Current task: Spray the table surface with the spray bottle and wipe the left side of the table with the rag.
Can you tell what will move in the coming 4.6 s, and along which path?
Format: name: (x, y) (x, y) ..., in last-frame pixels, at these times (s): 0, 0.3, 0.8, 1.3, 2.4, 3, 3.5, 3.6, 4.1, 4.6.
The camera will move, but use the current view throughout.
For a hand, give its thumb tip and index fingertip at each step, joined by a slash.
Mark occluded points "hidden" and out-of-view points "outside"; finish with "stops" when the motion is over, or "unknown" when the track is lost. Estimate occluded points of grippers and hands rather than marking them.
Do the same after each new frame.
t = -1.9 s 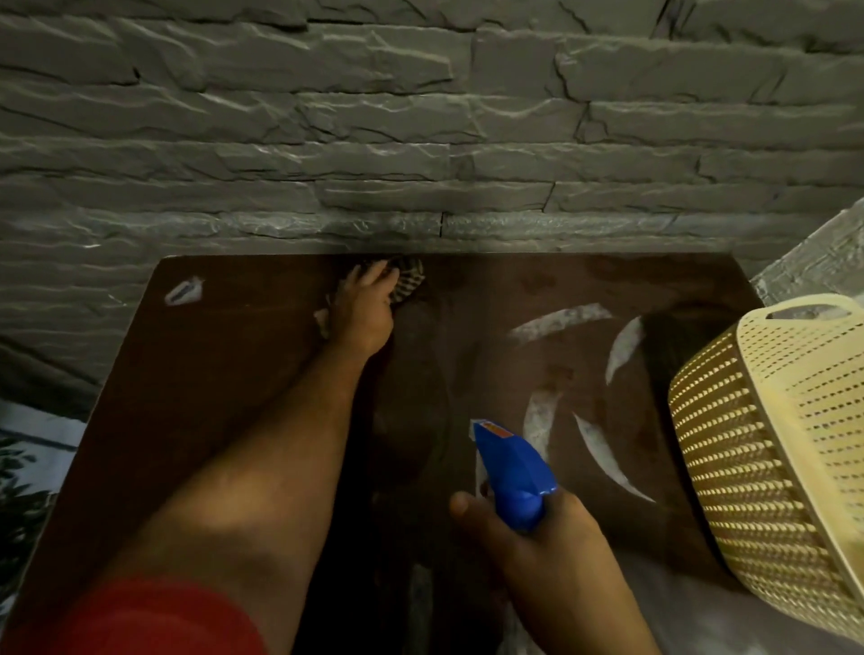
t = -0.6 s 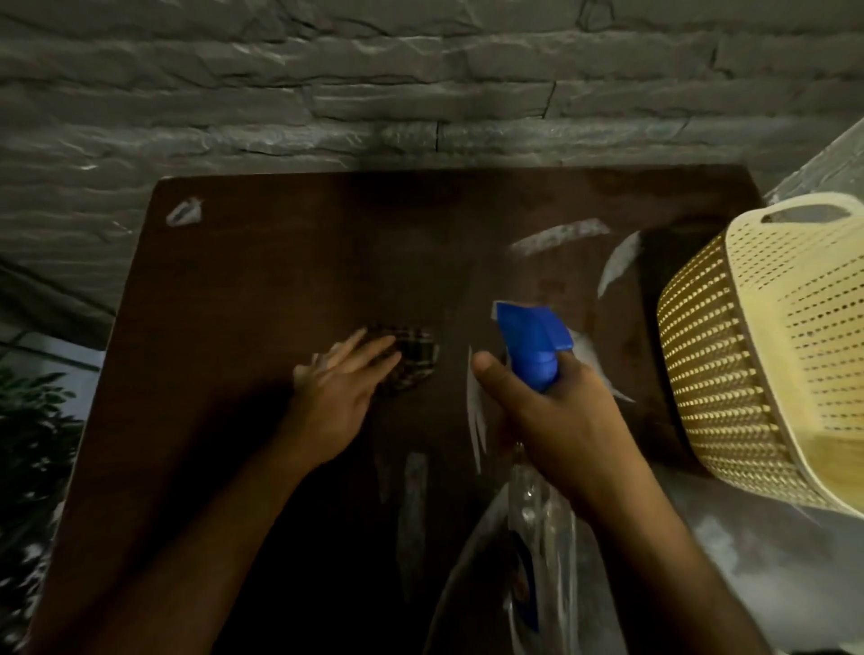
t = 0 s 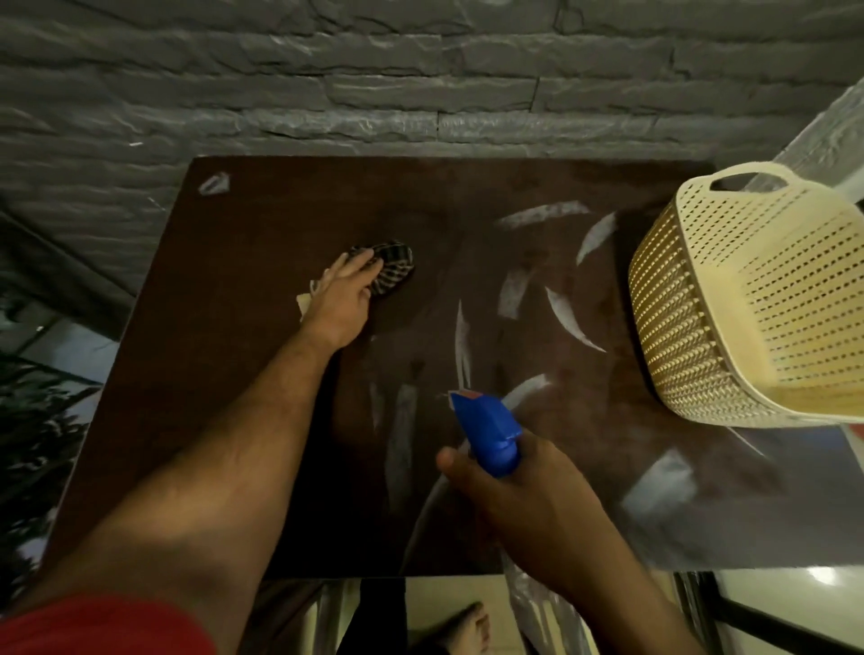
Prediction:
dark checkered rag: (383, 269) (400, 376) (418, 360) (398, 372) (357, 335) (339, 395) (361, 446) (354, 341) (327, 375) (351, 450)
clear spray bottle with blue head: (493, 440) (501, 453) (484, 406) (456, 424) (456, 633) (508, 603) (511, 585) (498, 573) (494, 590) (509, 598)
left hand: (358, 286)/(375, 258) (361, 395)/(391, 361) (384, 379)/(416, 356) (346, 392)/(386, 370) (334, 353)/(352, 320) (303, 424)/(328, 384) (319, 441)/(349, 405) (322, 362)/(340, 328) (299, 398)/(321, 360) (305, 478)/(335, 436)
right hand: (439, 447)/(465, 457) (451, 458)/(471, 464) (437, 410)/(457, 425) (406, 427)/(432, 460) (392, 649)/outside (443, 614)/(474, 622) (444, 596)/(474, 603) (438, 591)/(464, 591) (432, 608)/(462, 607) (443, 616)/(471, 616)

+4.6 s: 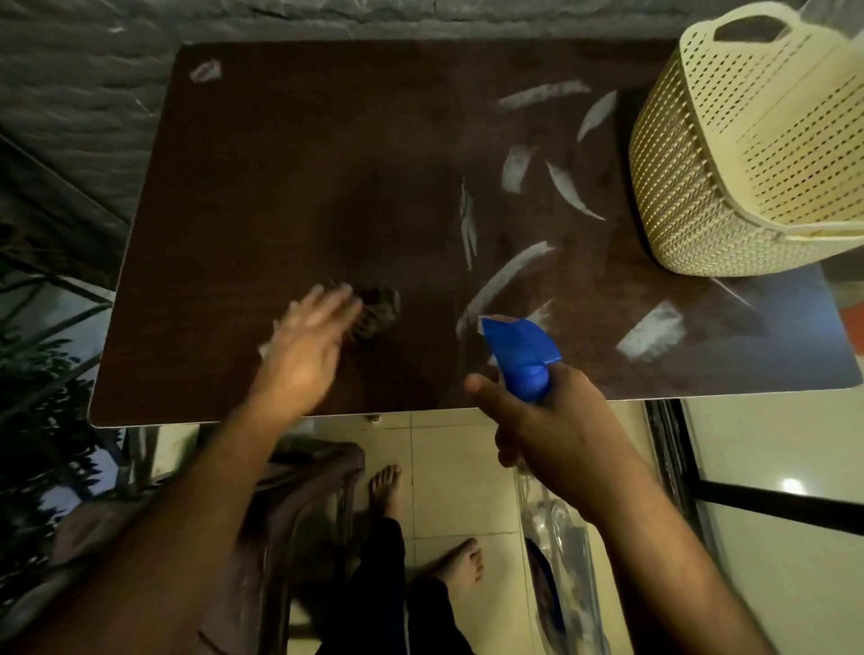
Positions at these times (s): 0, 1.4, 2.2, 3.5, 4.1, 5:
dark checkered rag: (367, 311) (418, 165) (435, 47) (340, 88) (442, 42) (346, 61)
clear spray bottle with blue head: (524, 363) (526, 232) outside (545, 188) (512, 119) (524, 138)
left hand: (327, 335)/(352, 298) (393, 181)/(405, 152) (416, 59)/(426, 36) (336, 104)/(338, 82) (434, 67)/(443, 38) (330, 80)/(331, 58)
right hand: (467, 377)/(490, 388) (479, 235)/(495, 255) outside/(489, 30) (495, 180)/(515, 199) (474, 107)/(489, 146) (481, 134)/(499, 156)

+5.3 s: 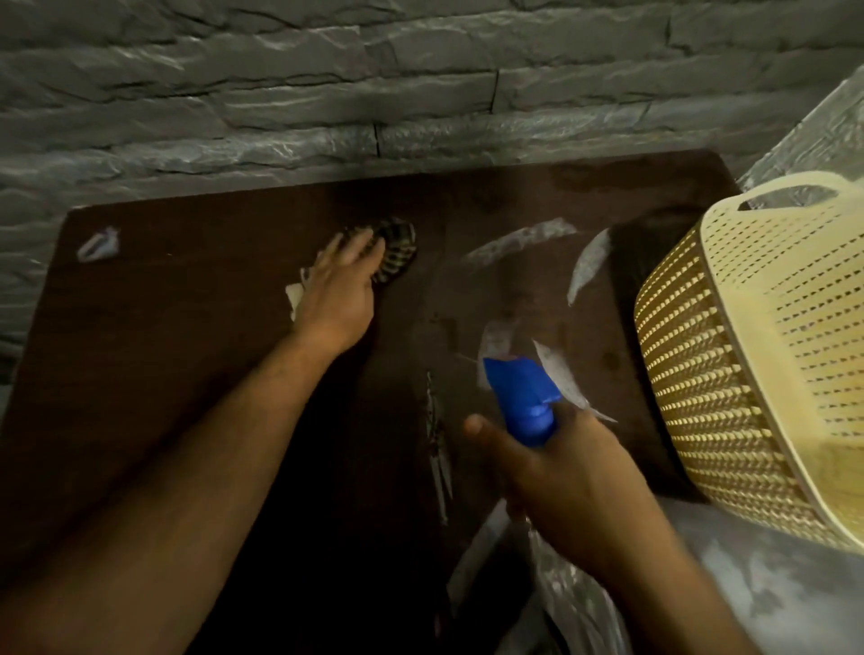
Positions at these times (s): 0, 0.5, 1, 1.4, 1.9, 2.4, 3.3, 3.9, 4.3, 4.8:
dark checkered rag: (386, 250) (395, 212) (360, 220) (315, 262) (323, 275) (299, 341) (394, 359) (368, 353) (295, 351) (316, 365)
clear spray bottle with blue head: (527, 406) (523, 469) (493, 452) (500, 483) (536, 541) (558, 653) outside outside outside outside
left hand: (345, 286)/(363, 248) (363, 241)/(378, 208) (343, 266)/(362, 231) (290, 288)/(311, 253) (281, 302)/(309, 267) (266, 360)/(296, 322) (354, 379)/(384, 344) (331, 380)/(361, 341) (257, 383)/(281, 343) (285, 382)/(323, 347)
right hand: (464, 418)/(495, 435) (456, 472)/(487, 479) (425, 458)/(457, 465) (431, 482)/(470, 493) (462, 543)/(499, 545) outside outside outside outside outside

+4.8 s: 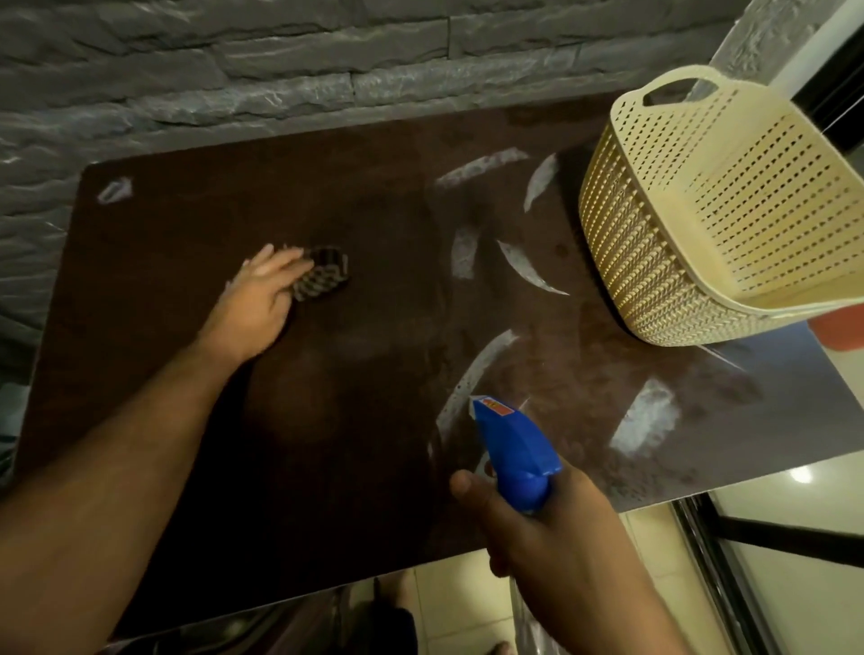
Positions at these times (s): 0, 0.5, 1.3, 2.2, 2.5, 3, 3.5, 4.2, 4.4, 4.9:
dark checkered rag: (315, 271) (327, 296) (405, 387) (319, 372) (341, 412) (365, 448) (383, 472) (361, 372) (485, 473) (485, 499)
clear spray bottle with blue head: (520, 465) (523, 480) (573, 547) (576, 594) (588, 553) (579, 549) (584, 560) (621, 584) (628, 595) (628, 610)
left hand: (289, 285)/(320, 256) (285, 313)/(315, 283) (356, 403)/(391, 367) (291, 389)/(308, 347) (294, 422)/(321, 381) (298, 444)/(342, 409) (318, 480)/(369, 452) (330, 387)/(362, 351) (410, 482)/(454, 456) (422, 496)/(471, 476)
right hand: (452, 470)/(485, 472) (461, 501)/(493, 509) (523, 605)/(554, 600) (529, 652)/(566, 654) (547, 609)/(580, 605) (540, 588)/(571, 591) (543, 612)/(572, 605) outside/(628, 651) outside outside

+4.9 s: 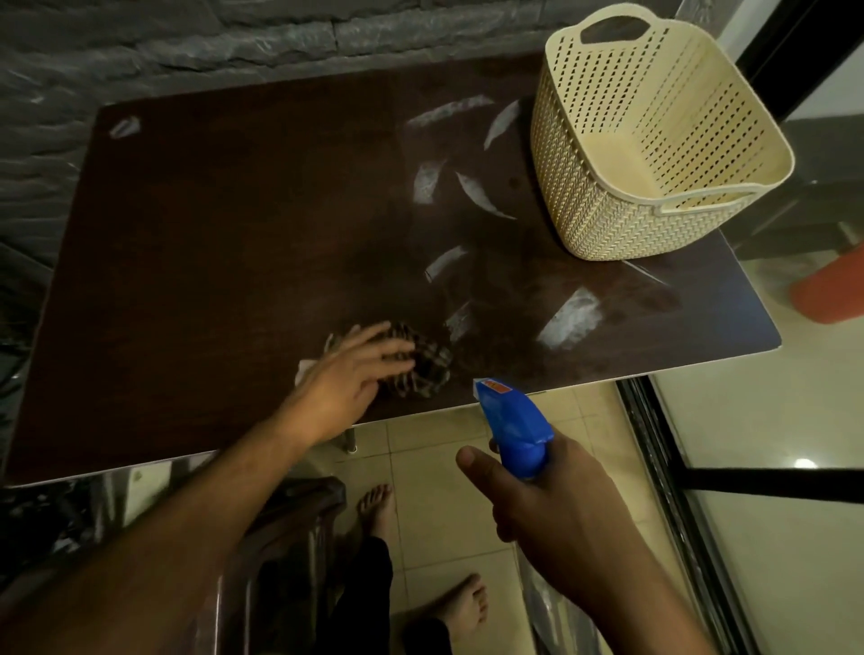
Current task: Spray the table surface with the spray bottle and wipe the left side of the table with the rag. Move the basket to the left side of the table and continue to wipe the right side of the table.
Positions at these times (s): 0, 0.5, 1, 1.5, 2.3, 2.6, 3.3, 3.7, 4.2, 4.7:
dark checkered rag: (414, 359) (428, 351) (384, 328) (372, 299) (459, 289) (517, 303) (515, 304) (518, 319) stops
clear spray bottle with blue head: (518, 436) (520, 446) (503, 385) (480, 290) (689, 230) (687, 233) (685, 240) stops
cream perforated plastic basket: (648, 140) (648, 140) (648, 140) (648, 140) (648, 140) (648, 140) (648, 140) (648, 140) (645, 133) (577, 41)
left hand: (371, 373)/(412, 354) (377, 365)/(416, 346) (338, 347)/(375, 317) (336, 318)/(356, 281) (448, 285)/(450, 244) (519, 281)/(519, 241) (533, 294)/(522, 266) (591, 117)/(546, 114) (591, 157)/(582, 130) (480, 69)/(481, 17)
right hand: (462, 442)/(495, 450) (464, 454)/(496, 465) (450, 395)/(481, 403) (408, 271)/(441, 278) (680, 154)/(715, 138) (757, 133)/(706, 138) (834, 217)/(767, 92) (815, 95)/(813, 62) (768, 139)/(762, 115) (689, 25)/(681, 1)

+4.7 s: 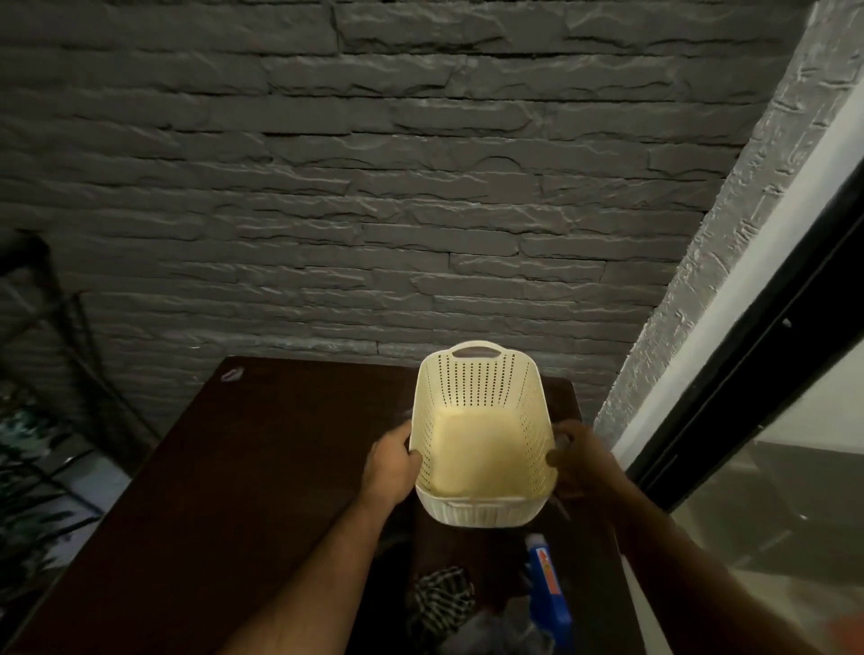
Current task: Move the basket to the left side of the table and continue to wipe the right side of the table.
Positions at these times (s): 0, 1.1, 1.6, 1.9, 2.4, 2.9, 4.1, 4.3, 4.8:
dark checkered rag: (441, 604) (441, 604) (441, 604) (441, 604) (441, 604) (441, 604) (442, 593) (427, 580) (344, 508)
clear spray bottle with blue head: (544, 604) (544, 604) (544, 604) (544, 604) (544, 604) (544, 604) (538, 606) (529, 600) (501, 550)
cream perforated plastic basket: (481, 435) (223, 382) stops
left hand: (407, 451)/(419, 416) (148, 395)/(174, 374) (149, 391)/(166, 368) (153, 390)/(163, 367) (185, 368)/(190, 351) (339, 413)/(346, 390) (426, 610)/(428, 563) (421, 567)/(416, 547) (328, 491)/(361, 493)
right hand: (540, 453)/(537, 436) (255, 404)/(270, 386) (257, 405)/(269, 387) (250, 401)/(267, 384) (259, 385)/(286, 366) (405, 394)/(419, 386) (528, 633)/(519, 550) (514, 629)/(511, 559) (460, 560)/(475, 517)

